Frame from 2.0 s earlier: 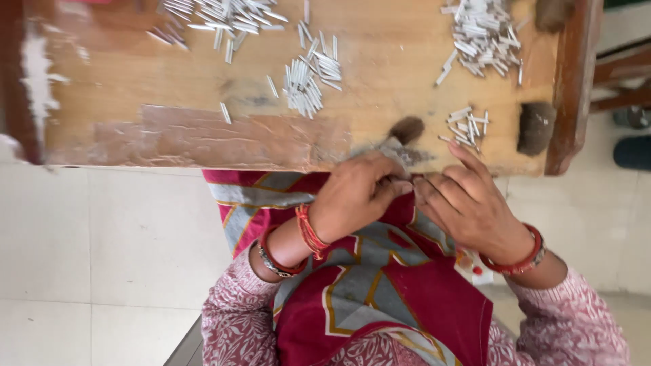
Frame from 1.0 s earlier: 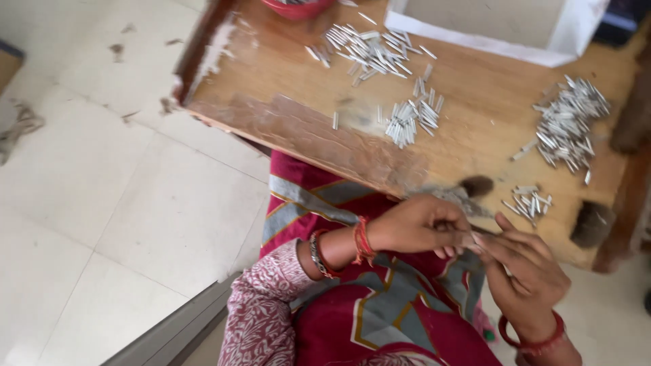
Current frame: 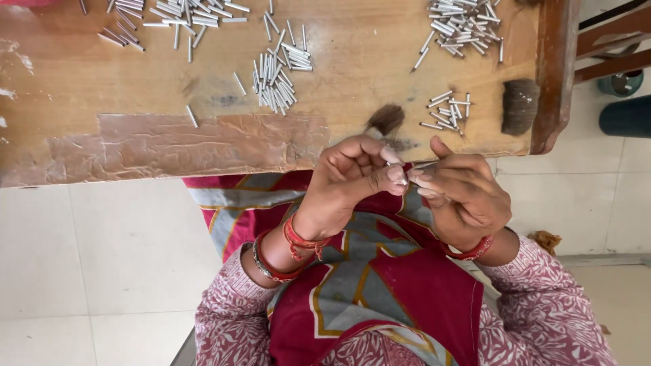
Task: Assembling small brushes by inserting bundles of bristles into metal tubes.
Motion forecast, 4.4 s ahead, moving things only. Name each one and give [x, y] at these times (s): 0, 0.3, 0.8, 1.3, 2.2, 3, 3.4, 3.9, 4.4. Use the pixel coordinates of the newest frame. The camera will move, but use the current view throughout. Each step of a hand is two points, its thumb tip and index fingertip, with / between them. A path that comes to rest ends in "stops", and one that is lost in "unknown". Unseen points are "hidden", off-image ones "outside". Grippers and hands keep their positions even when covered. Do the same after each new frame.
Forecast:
small loose bundle of brown bristles: [387, 118] [387, 118] [387, 118] [387, 118] [387, 118] [398, 141] [397, 140] [400, 134] [387, 123]
small silver metal tube: [402, 182] [406, 186] [403, 180] [407, 181] [409, 195] [439, 93] stops
left hand: [391, 174]/[394, 161] [392, 176]/[390, 168] [387, 173]/[384, 164] [391, 179]/[387, 169] [396, 192]/[391, 185] [394, 141]/[396, 132] [396, 147]/[400, 122] [396, 142]/[400, 112] [374, 137]/[364, 121]
right hand: [419, 179]/[419, 172] [416, 191]/[420, 181] [409, 185]/[407, 172] [407, 185]/[408, 163] [414, 195]/[409, 180] [435, 159]/[408, 154] [414, 168]/[410, 160] [417, 169]/[412, 164] [415, 172]/[405, 163]

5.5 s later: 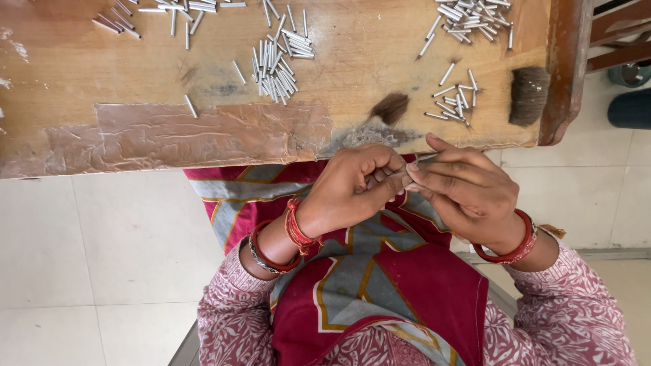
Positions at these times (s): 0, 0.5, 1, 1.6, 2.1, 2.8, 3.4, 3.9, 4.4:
small silver metal tube: hidden hidden hidden [409, 186] [411, 187] [410, 174] [412, 179] [413, 169] hidden
left hand: [404, 180]/[399, 181] [311, 75]/[310, 77] [292, 52]/[293, 48] [396, 173]/[399, 160] [396, 177]/[395, 172] [394, 172]/[390, 161] [396, 175]/[390, 166] [397, 170]/[393, 162] [366, 128]/[350, 89]
right hand: [412, 183]/[410, 168] [431, 172]/[423, 161] [429, 172]/[420, 163] [429, 181]/[425, 175] [419, 191]/[422, 179] [415, 174]/[411, 157] [424, 181]/[417, 163] [423, 175]/[419, 162] [398, 139]/[386, 96]

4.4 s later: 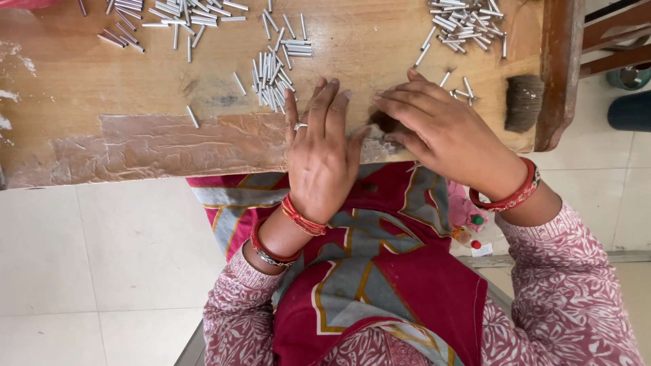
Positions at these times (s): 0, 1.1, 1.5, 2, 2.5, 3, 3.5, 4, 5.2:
small loose bundle of brown bristles: [384, 121] [399, 131] [408, 131] [407, 133] [404, 133] [403, 127] [398, 115] stops
left hand: [361, 130]/[343, 93] [377, 164]/[368, 106] [387, 166]/[382, 109] [405, 120]/[406, 98] [397, 126]/[398, 114] [396, 134]/[401, 114] [398, 118]/[400, 96] [377, 149]/[370, 137] [394, 170]/[394, 171]
right hand: [393, 140]/[379, 99] [470, 177]/[452, 102] [475, 185]/[446, 97] [440, 165]/[416, 152] [438, 158]/[412, 152] [417, 154]/[413, 152] [413, 161]/[414, 154] [409, 167]/[409, 156] [430, 180]/[413, 169]

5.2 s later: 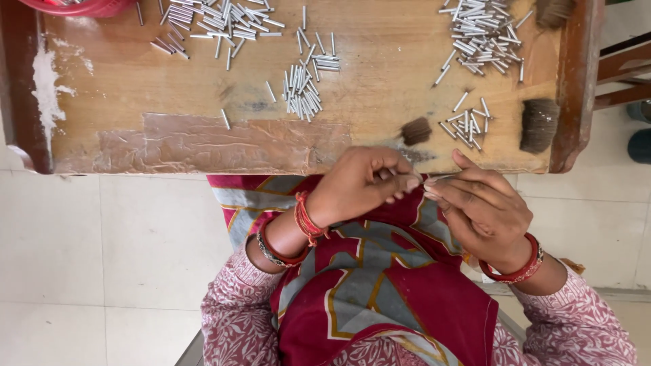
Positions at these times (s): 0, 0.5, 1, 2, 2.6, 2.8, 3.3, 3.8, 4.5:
small loose bundle of brown bristles: [416, 130] [416, 130] [416, 130] [416, 130] [416, 130] [416, 130] [416, 130] [416, 130] [418, 150]
small silver metal tube: hidden hidden [430, 192] [430, 177] [430, 181] [433, 185] [432, 194] [447, 169] [458, 110]
left hand: [411, 183]/[411, 184] [321, 73]/[324, 65] [414, 180]/[416, 170] [410, 176]/[406, 166] [411, 182]/[408, 170] [414, 185]/[410, 173] [416, 191]/[410, 185] [430, 170]/[426, 164] [416, 142]/[417, 136]
right hand: [446, 195]/[431, 182] [451, 190]/[438, 177] [443, 192]/[443, 186] [436, 183]/[434, 172] [431, 198]/[441, 169] [432, 192]/[433, 176] [436, 198]/[431, 183] [454, 180]/[450, 167] [453, 169]/[424, 163]

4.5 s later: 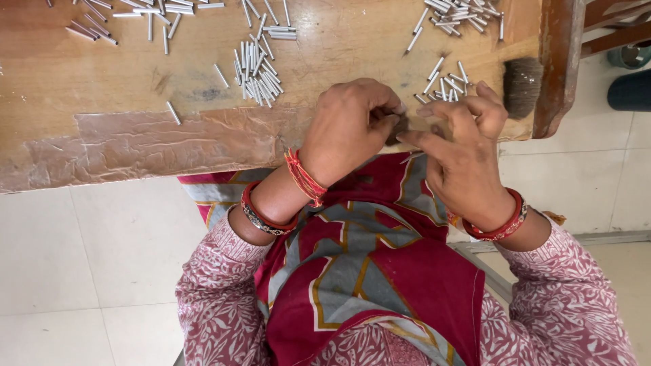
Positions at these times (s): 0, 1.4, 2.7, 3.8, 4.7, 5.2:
small loose bundle of brown bristles: [397, 127] [387, 99] stops
small silver metal tube: hidden hidden hidden [410, 174] [406, 158] [411, 166]
left hand: [394, 119]/[394, 111] [362, 128]/[350, 115] [360, 124]/[364, 118] [393, 162]/[394, 154] [390, 153]/[385, 144] [394, 165]/[388, 156]
right hand: [437, 143]/[404, 141] [409, 159]/[401, 143] [433, 164]/[417, 153] [423, 174]/[424, 169] [417, 160]/[415, 148] [417, 166]/[411, 148]

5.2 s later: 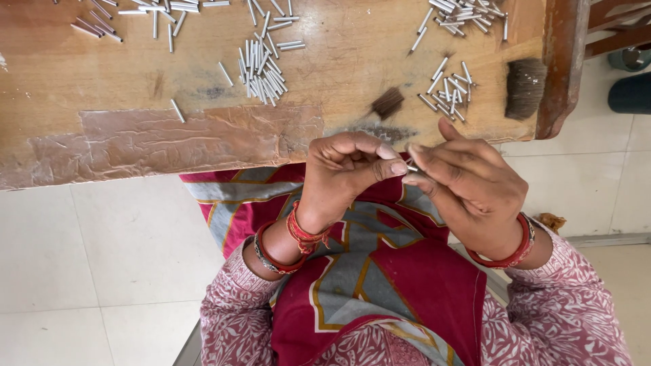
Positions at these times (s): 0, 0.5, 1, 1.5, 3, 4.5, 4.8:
small loose bundle of brown bristles: [388, 103] [388, 103] [388, 103] [388, 103] [404, 130] [404, 119] [403, 118]
small silver metal tube: [412, 168] [413, 171] [412, 181] [425, 133] hidden hidden hidden
left hand: [395, 166]/[389, 158] [394, 168]/[390, 158] [396, 176]/[392, 170] [394, 131]/[391, 122] [379, 160]/[375, 104] [398, 126]/[406, 105] [401, 124]/[406, 101]
right hand: [418, 167]/[412, 150] [419, 176]/[420, 155] [420, 181]/[414, 166] [439, 147]/[432, 137] [470, 177]/[439, 90] [414, 147]/[412, 142] [419, 146]/[411, 143]

